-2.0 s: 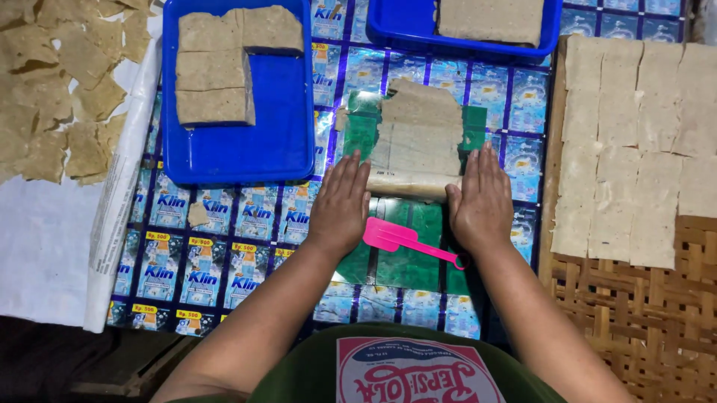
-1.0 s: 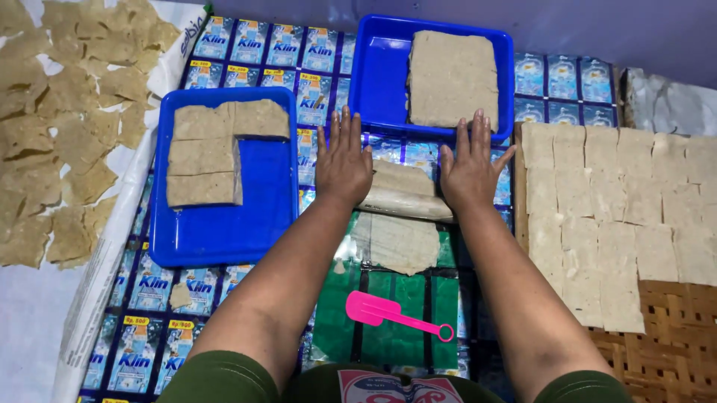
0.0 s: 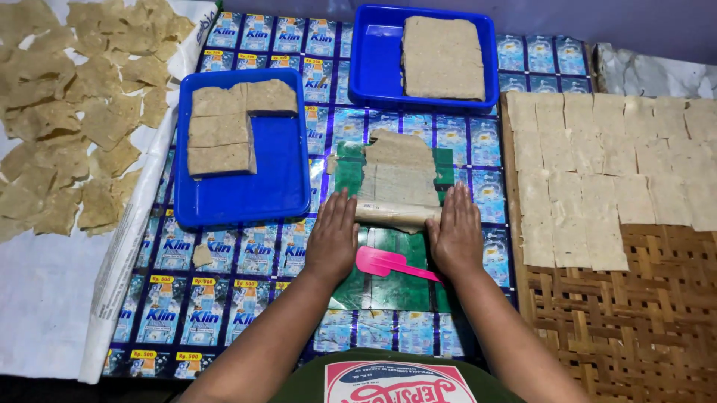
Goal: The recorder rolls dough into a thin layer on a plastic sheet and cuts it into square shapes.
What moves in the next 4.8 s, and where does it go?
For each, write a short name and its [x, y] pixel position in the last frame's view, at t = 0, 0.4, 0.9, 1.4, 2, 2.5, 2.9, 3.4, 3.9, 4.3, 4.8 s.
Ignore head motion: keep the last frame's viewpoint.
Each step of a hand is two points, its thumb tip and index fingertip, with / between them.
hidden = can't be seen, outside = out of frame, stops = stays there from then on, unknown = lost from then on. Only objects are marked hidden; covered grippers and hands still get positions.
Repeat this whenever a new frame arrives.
wooden rolling pin: [397, 214] [393, 196] [405, 165] [414, 172] [339, 160] [344, 161] [343, 161] [343, 158] [342, 158] stops
pink plastic spatula: [399, 265] [399, 265] [399, 265] [399, 265] [407, 258] [433, 250] [428, 242] [427, 216] [426, 179] [387, 236] [376, 241]
left hand: [358, 225]/[354, 197] [364, 191]/[352, 166] [367, 118]/[352, 97] [388, 167]/[373, 137] [336, 214]/[322, 186] [339, 212]/[333, 189] stops
right hand: [427, 220]/[450, 189] [423, 189]/[444, 163] [436, 113]/[452, 93] [404, 232]/[409, 231] [407, 273]/[417, 270] [429, 242]/[440, 241] [426, 231]/[436, 230] [424, 209]/[435, 208] [425, 173]/[436, 172] [385, 228]/[395, 229] [376, 232]/[386, 233]

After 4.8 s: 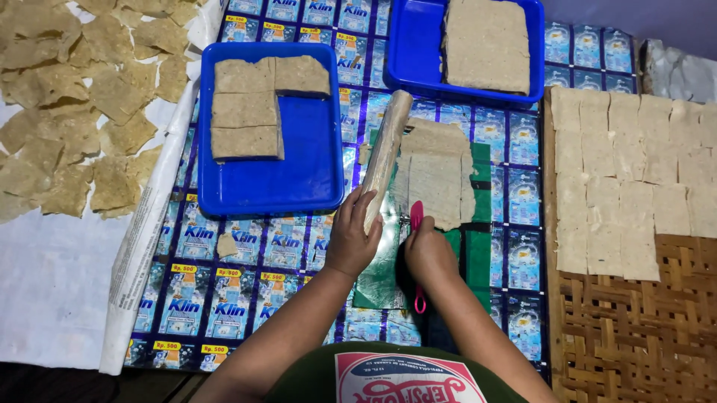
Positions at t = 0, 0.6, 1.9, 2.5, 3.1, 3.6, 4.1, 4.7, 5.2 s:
pink plastic spatula: [418, 246] [419, 212] [528, 215] [530, 203] [520, 187] [496, 184] [458, 179] [513, 220] [501, 221]
right hand: [414, 235]/[422, 235] [415, 202]/[424, 201] [513, 217]/[515, 210] [523, 205]/[514, 204] [506, 188]/[504, 193] [481, 186]/[482, 188] [445, 184]/[447, 184] [501, 223]/[500, 225] [489, 222]/[490, 225]

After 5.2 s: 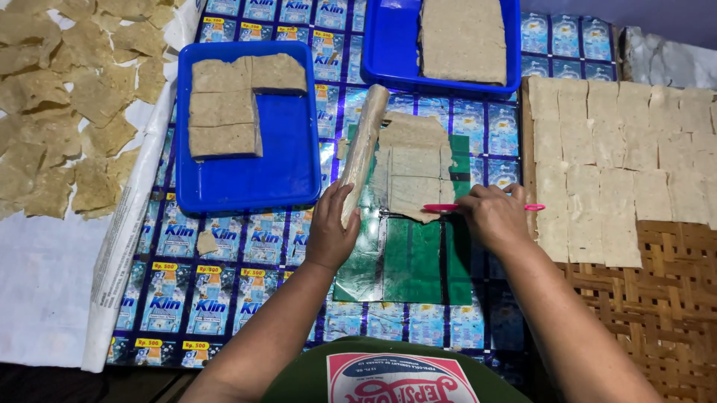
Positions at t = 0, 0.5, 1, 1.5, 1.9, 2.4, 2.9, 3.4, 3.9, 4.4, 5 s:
pink plastic spatula: [475, 208] [435, 205] [500, 227] [486, 209] [482, 202] [460, 243] [454, 249] [448, 251] [418, 245] [494, 223] [467, 219]
small dough scrap: hidden hidden [448, 196] [447, 194] [464, 195] [484, 195] stops
dough trimming strip: hidden hidden [418, 215] [418, 215] [418, 215] [418, 215] [418, 215] [419, 216] [368, 226] stops
left hand: [357, 210]/[353, 185] [356, 210]/[352, 185] [358, 210]/[354, 186] [359, 211]/[355, 186] [360, 211]/[356, 187] [360, 212]/[356, 188] [361, 215]/[356, 190] [362, 215]/[357, 190] [362, 215]/[357, 190] [360, 214]/[357, 189] [392, 210]/[392, 181]
right hand: [465, 210]/[466, 213] [423, 213]/[426, 210] [496, 229]/[482, 214] [474, 206]/[468, 203] [476, 199]/[477, 206] [457, 239]/[458, 247] [453, 247]/[454, 254] [451, 249]/[449, 255] [418, 249]/[421, 251] [498, 229]/[499, 221] [459, 216]/[455, 213]

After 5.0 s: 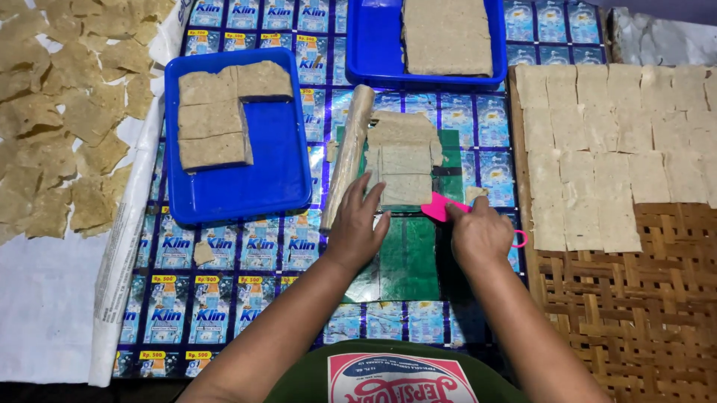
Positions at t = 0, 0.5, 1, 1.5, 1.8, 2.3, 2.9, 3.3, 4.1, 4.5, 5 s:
pink plastic spatula: [466, 217] [459, 199] [466, 211] [474, 211] stops
square dough piece: [407, 189] [411, 184] [380, 165] [443, 222] [533, 263] [674, 203] [716, 192] [668, 213] [672, 225] [655, 229] [655, 229]
left hand: [385, 214]/[383, 185] [413, 196]/[409, 181] [383, 168]/[379, 164] [431, 210]/[429, 207] [490, 242]/[478, 264] [487, 270]/[490, 260] [493, 272]/[494, 260] [494, 270]/[496, 263] [494, 270]/[497, 263] [495, 274]/[496, 263] [395, 236]/[402, 226]
right hand: [455, 216]/[451, 213] [441, 187]/[449, 192] [433, 206]/[429, 193] [485, 223]/[471, 215] [556, 259]/[548, 246] [690, 219]/[709, 204] outside [699, 234]/[713, 223] [700, 243]/[713, 233] [715, 256]/[716, 245] [479, 222]/[470, 210]

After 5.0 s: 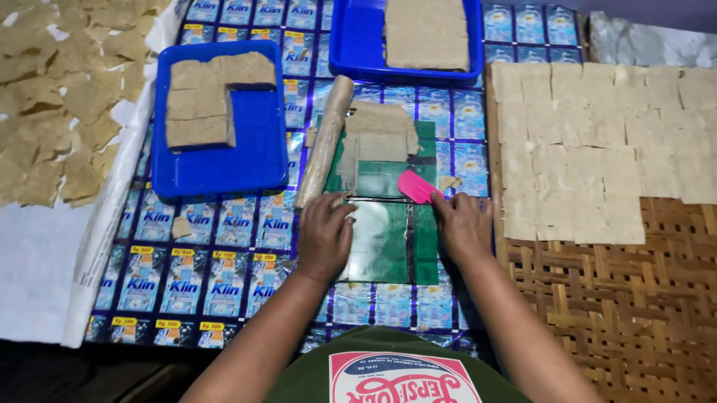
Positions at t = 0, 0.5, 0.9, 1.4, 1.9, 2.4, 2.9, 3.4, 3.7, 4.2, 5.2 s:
pink plastic spatula: [439, 199] [396, 191] [389, 195] [363, 214] [400, 162] [421, 171] [374, 181] [395, 167] [360, 189] [394, 167] [389, 168]
dough trimming strip: [332, 215] [332, 215] [332, 215] [328, 209] [344, 153] [344, 153] [344, 153] [344, 153] [344, 153] [354, 147] hidden
left hand: [351, 218]/[357, 209] [314, 210]/[320, 182] [307, 207]/[315, 182] stops
right hand: [441, 212]/[433, 200] [394, 193]/[380, 193] [385, 202]/[379, 192] [370, 220]/[352, 209] [397, 161]/[397, 155] [409, 175]/[415, 172] [374, 196]/[372, 170] [395, 174]/[391, 156] [361, 198]/[351, 182] [393, 173]/[390, 161] [396, 182]/[386, 152]

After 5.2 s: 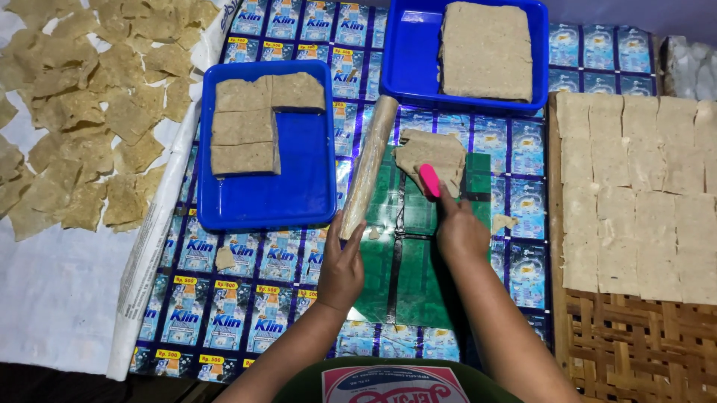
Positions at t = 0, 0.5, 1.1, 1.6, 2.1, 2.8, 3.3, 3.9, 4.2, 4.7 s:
pink plastic spatula: [441, 199] [433, 209] [436, 199] [506, 171] [482, 171] [462, 134] [446, 143] [403, 186] [420, 184] [521, 251]
rolled dough sheet: [431, 162] [431, 162] [431, 161] [431, 163] [432, 163] [430, 167] [429, 174] [433, 170] [448, 170] [465, 172]
right hand: [451, 219]/[441, 185] [437, 224]/[428, 195] [449, 208]/[432, 188] [502, 167]/[504, 170] [473, 173]/[475, 176] [458, 140]/[456, 137] [441, 151]/[440, 147] [398, 192]/[406, 196] [416, 186]/[423, 193] [500, 255]/[517, 260]

